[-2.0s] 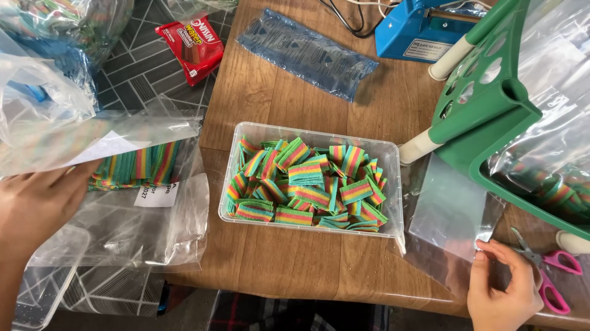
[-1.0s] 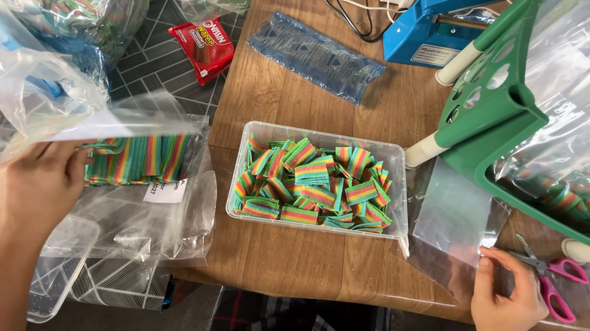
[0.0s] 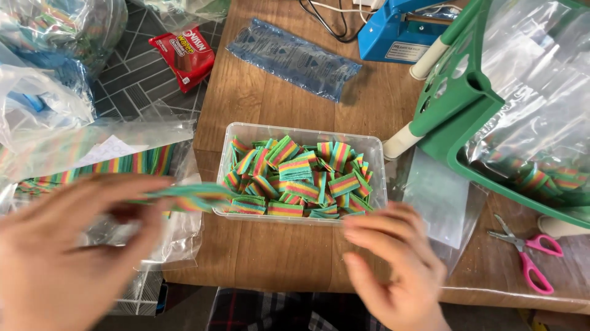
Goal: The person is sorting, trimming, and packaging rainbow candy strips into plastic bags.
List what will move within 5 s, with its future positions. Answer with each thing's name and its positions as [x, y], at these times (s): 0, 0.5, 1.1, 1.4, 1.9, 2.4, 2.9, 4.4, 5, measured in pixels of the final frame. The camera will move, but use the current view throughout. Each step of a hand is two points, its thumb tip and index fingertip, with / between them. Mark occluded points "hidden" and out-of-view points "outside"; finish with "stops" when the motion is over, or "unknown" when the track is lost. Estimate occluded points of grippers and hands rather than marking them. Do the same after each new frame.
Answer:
bunch of rainbow candy strips: [175, 196] [334, 176] [322, 174] [276, 142] [341, 194] [348, 203] [349, 209] [309, 177] [357, 233]
single rainbow candy strip: [121, 201] [149, 206] stops
left hand: [159, 193]/[172, 183] [328, 196]/[321, 173] [306, 170]/[298, 160] [271, 152]/[258, 143] [330, 198]/[327, 183] [338, 211]/[336, 201] [340, 214]/[341, 207] [304, 185]/[304, 181] [343, 235]/[346, 231]
right hand: [349, 252]/[350, 233] [350, 181]/[358, 167] [401, 244]/[397, 236] [450, 220]/[463, 223] [347, 214]/[355, 207] [357, 209]/[365, 204] [357, 210]/[371, 202] [377, 255]/[379, 253] [368, 240]/[380, 238]

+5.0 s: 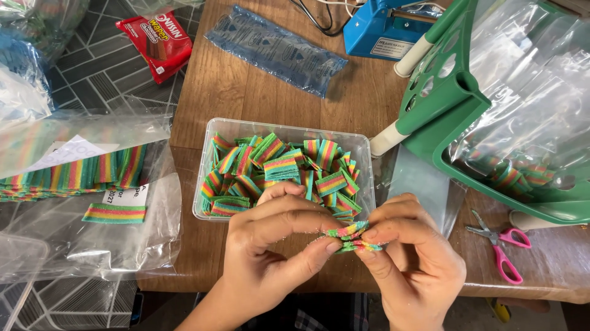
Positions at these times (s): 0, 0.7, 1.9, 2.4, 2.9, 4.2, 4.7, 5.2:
bunch of rainbow candy strips: [350, 236] [352, 242] [354, 243] [386, 245] [378, 243] [346, 250] [345, 253] [357, 266]
single rainbow candy strip: [114, 213] [114, 213] [114, 213] [114, 213] [118, 214] [344, 234] hidden hidden
left hand: [337, 239]/[340, 234] [338, 250]/[340, 242] [335, 239]/[346, 234] [159, 216]/[166, 191] [137, 219]/[140, 205] [325, 241]/[337, 234] [326, 247]/[339, 244] [333, 296]/[328, 259]
right hand: [362, 243]/[373, 241] [356, 239]/[357, 219] [359, 243]/[373, 234] [408, 243]/[407, 237] [388, 238]/[398, 228] [348, 251]/[356, 235] [351, 253]/[358, 206] [374, 266]/[362, 244]

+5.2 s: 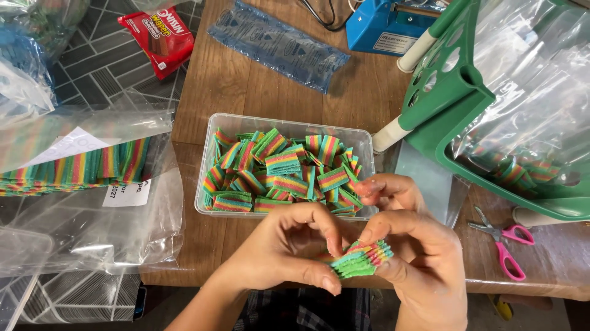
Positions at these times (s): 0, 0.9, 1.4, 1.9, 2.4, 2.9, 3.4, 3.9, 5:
pink-handled scissors: [502, 240] [502, 240] [502, 240] [516, 245] [531, 276] [429, 236] [373, 214] [369, 210] [373, 201]
bunch of rainbow candy strips: [360, 259] [357, 219] [273, 194] [258, 192] [259, 177] [301, 179] [320, 189] [323, 190] [326, 187]
left hand: [336, 290]/[332, 252] [347, 243]/[378, 232] [278, 217]/[281, 178] [266, 210]/[271, 175] [266, 195]/[270, 164] [293, 205]/[308, 171] [312, 213]/[333, 179] [314, 214]/[339, 179] [320, 213]/[343, 171]
right hand: [378, 259]/[365, 238] [381, 223]/[378, 201] [510, 265]/[543, 239] [513, 269]/[547, 237] [517, 292]/[572, 266] [418, 291]/[444, 207] [369, 268]/[374, 186] [361, 268]/[367, 190] [368, 261]/[388, 188]

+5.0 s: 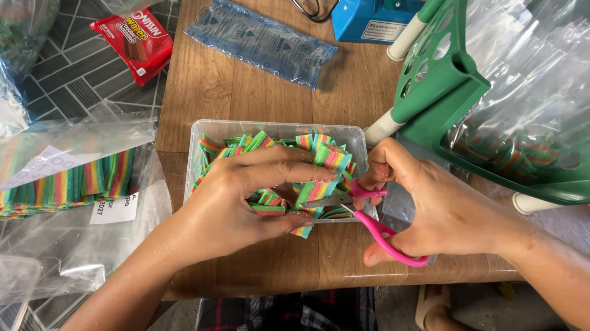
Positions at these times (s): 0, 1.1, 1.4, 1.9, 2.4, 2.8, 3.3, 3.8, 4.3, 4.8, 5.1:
pink-handled scissors: [361, 211] [359, 215] [360, 216] [362, 213] [370, 212] [457, 200] [476, 208] [493, 216] [509, 223] stops
bunch of rainbow candy strips: [320, 188] [323, 190] [324, 193] [326, 192] [320, 191] [282, 171] [261, 180] stops
left hand: [311, 220]/[331, 176] [314, 222]/[334, 177] [315, 224]/[335, 180] [316, 223]/[336, 182] [306, 212]/[332, 179] [274, 186]/[283, 173] outside outside [10, 210]/[15, 176] [5, 206]/[17, 170] [7, 199]/[20, 172]
right hand: [365, 265]/[382, 187] [366, 268]/[368, 191] [368, 267]/[364, 185] [368, 266]/[379, 190] [361, 240]/[408, 201] [441, 227]/[491, 181] unknown

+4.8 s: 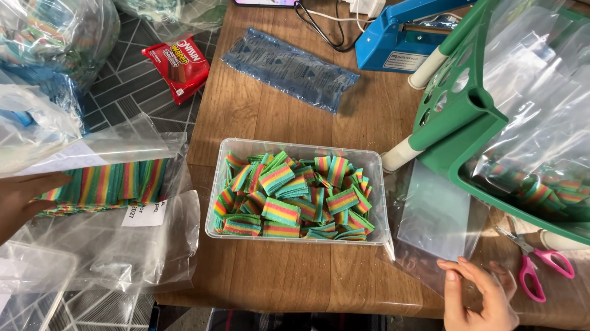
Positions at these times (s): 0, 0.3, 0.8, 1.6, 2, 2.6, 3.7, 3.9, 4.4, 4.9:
bunch of rainbow candy strips: hidden hidden hidden [39, 192] [62, 178] [38, 197] [332, 242] [332, 240] [323, 256] [331, 253]
thick stack of rainbow candy strips: hidden hidden hidden hidden hidden [105, 209] [104, 223] stops
left hand: [53, 202]/[67, 172] [55, 196]/[68, 174] [52, 201]/[51, 193] [31, 180]/[32, 182] [28, 179]/[22, 187] outside [321, 251]/[320, 235] [325, 258]/[320, 238] [322, 279]/[311, 250] [317, 254]/[317, 241]
right hand: [456, 268]/[462, 259] [452, 259]/[455, 253] [447, 256]/[453, 249] [443, 252]/[448, 245] [442, 251]/[443, 246] [440, 252]/[442, 245] [343, 247]/[353, 227] [343, 247]/[352, 242] [332, 271]/[341, 261] [353, 266]/[343, 257]

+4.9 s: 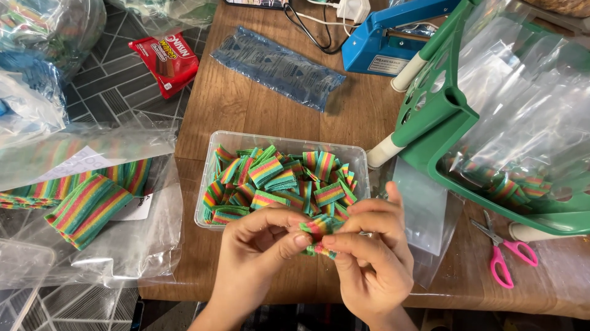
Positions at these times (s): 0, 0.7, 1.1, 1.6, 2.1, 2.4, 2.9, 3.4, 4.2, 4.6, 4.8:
bunch of rainbow candy strips: [320, 236] [326, 239] [327, 243] [327, 237] [337, 256] [339, 254] [339, 253] [344, 282] [344, 281] [353, 285] [360, 280]
left hand: [306, 238]/[306, 227] [313, 241]/[315, 233] [314, 246]/[317, 238] [314, 244]/[315, 239] [319, 250]/[326, 245] [321, 252]/[329, 248] [321, 254]/[328, 245] [332, 281]/[343, 267] [310, 285]/[347, 259] [334, 282]/[350, 273] [328, 274]/[340, 263]
right hand: [340, 247]/[331, 240] [329, 246]/[338, 240] [330, 247]/[342, 243] [329, 238]/[343, 236] [337, 259]/[351, 258] [341, 255]/[356, 252] [344, 252]/[341, 235] [348, 282]/[349, 273] [375, 289]/[369, 274] [381, 281]/[372, 271] [387, 279]/[381, 264]

